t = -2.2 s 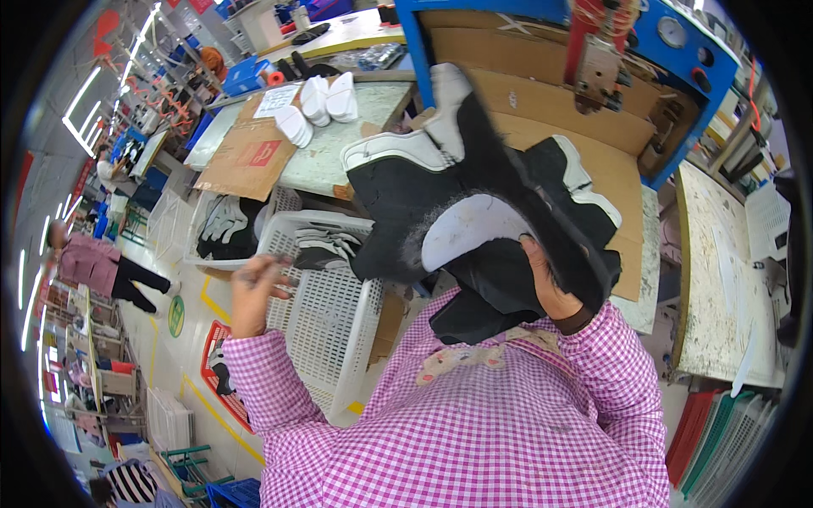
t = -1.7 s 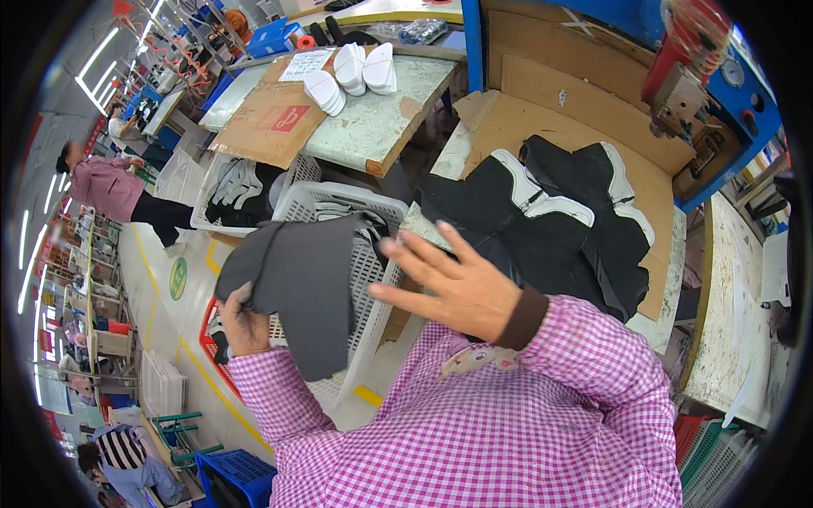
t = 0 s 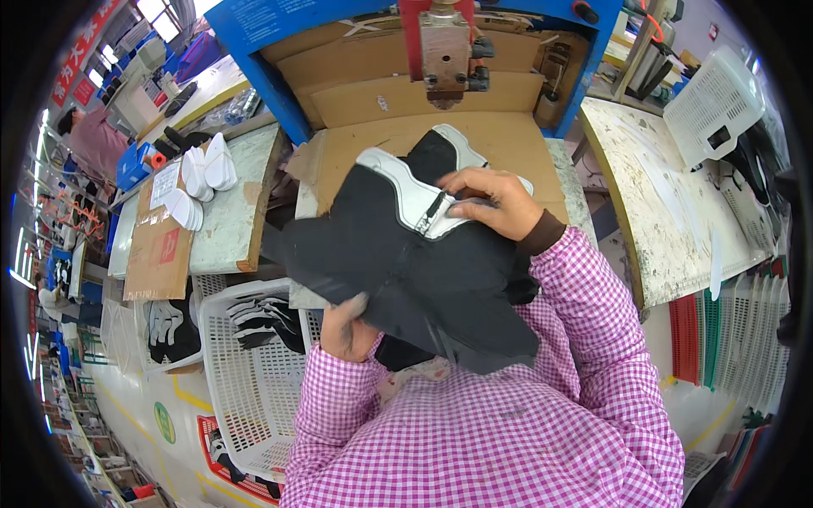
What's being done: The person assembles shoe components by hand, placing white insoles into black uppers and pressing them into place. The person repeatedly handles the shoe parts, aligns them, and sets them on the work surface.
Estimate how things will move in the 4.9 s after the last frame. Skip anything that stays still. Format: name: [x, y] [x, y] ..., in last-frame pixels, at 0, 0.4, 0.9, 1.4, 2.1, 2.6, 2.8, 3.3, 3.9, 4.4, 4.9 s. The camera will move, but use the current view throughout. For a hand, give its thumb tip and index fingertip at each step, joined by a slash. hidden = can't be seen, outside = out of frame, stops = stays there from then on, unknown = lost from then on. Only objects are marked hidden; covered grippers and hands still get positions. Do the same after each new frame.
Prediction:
black shoe upper with white trim: [400, 264] [377, 197] [374, 169] [438, 178] [502, 164] [465, 172] [390, 177] [494, 156] [473, 163] [495, 170] [487, 169]
left hand: [353, 308]/[356, 266] [356, 240]/[354, 214] [289, 213]/[293, 197] [326, 193]/[354, 182] [390, 161]/[398, 162] [368, 183]/[370, 178] [288, 202]/[299, 193] [383, 163]/[393, 161] [363, 173]/[377, 170] [385, 176]/[398, 170] [368, 157]/[387, 149]
right hand: [454, 213]/[448, 189] [561, 209]/[516, 196] [502, 156]/[494, 148] [576, 196]/[569, 186] [600, 186]/[595, 178] [584, 192]/[578, 186] [524, 179]/[517, 174] [611, 173]/[604, 162] [598, 174]/[592, 165] [615, 194]/[609, 182] [600, 215]/[595, 207]

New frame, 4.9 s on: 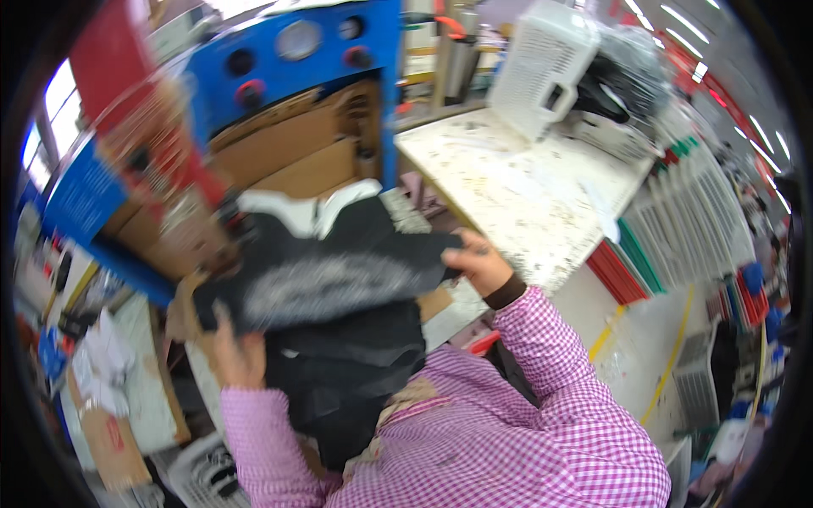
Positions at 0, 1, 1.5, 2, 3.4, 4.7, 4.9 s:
black shoe upper with white trim: [324, 267] [321, 341] [321, 341] [321, 341] [321, 341] [298, 315] [299, 316]
white half-moon insole piece: [527, 193] [510, 184] [504, 217] [398, 284] [347, 328] [304, 370] [304, 370]
left hand: [217, 308]/[233, 289] [188, 371]/[185, 361] [231, 362]/[227, 350] [327, 355]/[300, 306] [280, 416]/[283, 407] [347, 372]/[324, 367] [347, 372]/[324, 366]
right hand: [451, 253]/[444, 246] [526, 220]/[539, 192] [499, 267]/[509, 256] [504, 247]/[505, 235] [388, 310]/[381, 299] [367, 366]/[363, 359] [366, 368]/[360, 360]

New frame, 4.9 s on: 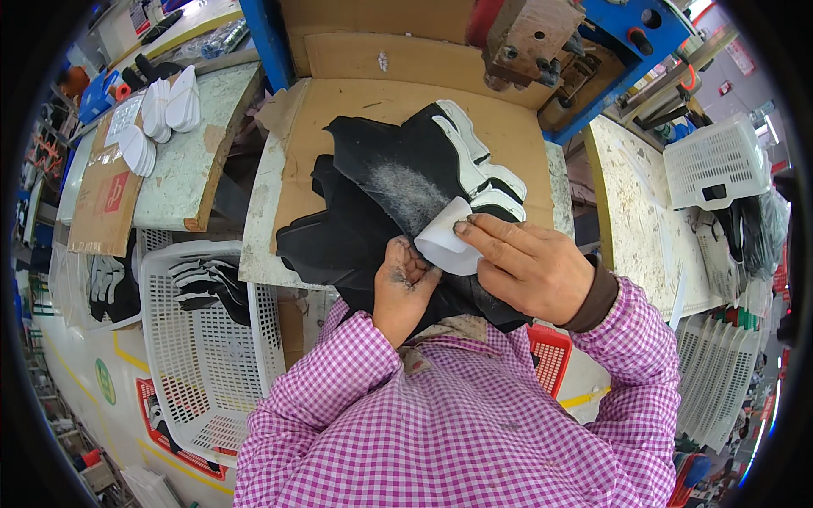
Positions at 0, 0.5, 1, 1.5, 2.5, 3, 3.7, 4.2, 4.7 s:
black shoe upper with white trim: [426, 184] [421, 189] [425, 187] [416, 180] [405, 178] [401, 188] [430, 200] [442, 206] [434, 223]
white half-moon insole piece: [447, 239] [446, 247] [428, 251] [413, 240] [424, 226] [415, 233] [458, 241] hidden hidden
left hand: [438, 267]/[421, 247] [419, 265]/[427, 226] [437, 260]/[434, 220] [425, 235]/[421, 217] [389, 221]/[382, 203] [372, 226]/[361, 210] [428, 255]/[429, 246] [454, 267]/[445, 235] [452, 288]/[459, 249]
right hand: [496, 278]/[498, 266] [493, 289]/[502, 280] [469, 282]/[481, 275] [453, 252]/[447, 244] [516, 243]/[487, 228] [497, 225]/[463, 219] [468, 244]/[479, 222] [457, 267]/[475, 227] [466, 280]/[471, 240]

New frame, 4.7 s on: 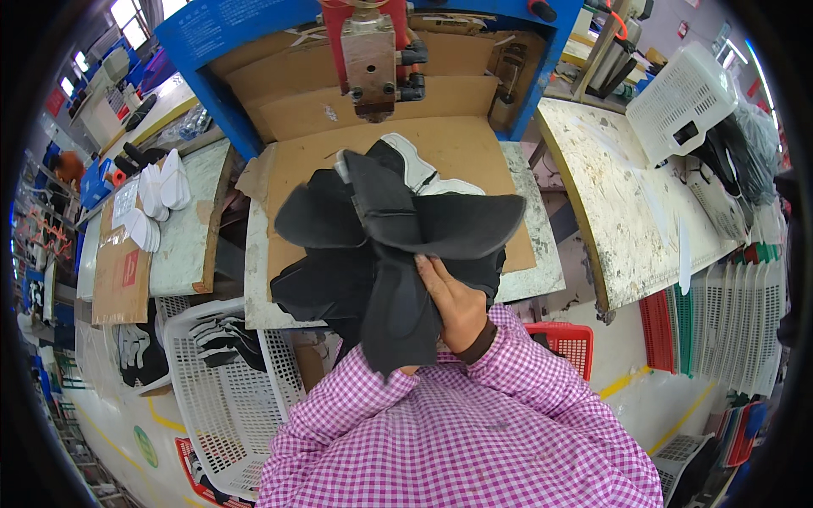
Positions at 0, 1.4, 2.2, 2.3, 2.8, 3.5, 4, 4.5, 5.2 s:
black shoe upper with white trim: [396, 248] [411, 254] [283, 354] [236, 346] [221, 390] [225, 351] hidden hidden hidden
black shoe upper with white trim: [413, 171] [413, 171] [413, 171] [413, 171] [413, 171] [396, 216] [378, 260] [331, 202] [305, 156]
left hand: [426, 303]/[419, 266] [358, 299]/[370, 257] [294, 407]/[286, 372] [241, 421]/[228, 390] [244, 378]/[239, 382] [231, 350]/[226, 351] [345, 320]/[351, 284] [312, 254]/[316, 229] [232, 220]/[224, 202]
right hand: [435, 293]/[423, 254] [518, 301]/[536, 230] [354, 360]/[290, 317] [354, 353]/[279, 307] [458, 260]/[437, 248] [424, 198]/[446, 152] [436, 233]/[443, 199] [508, 196]/[474, 191] [439, 145]/[434, 144]

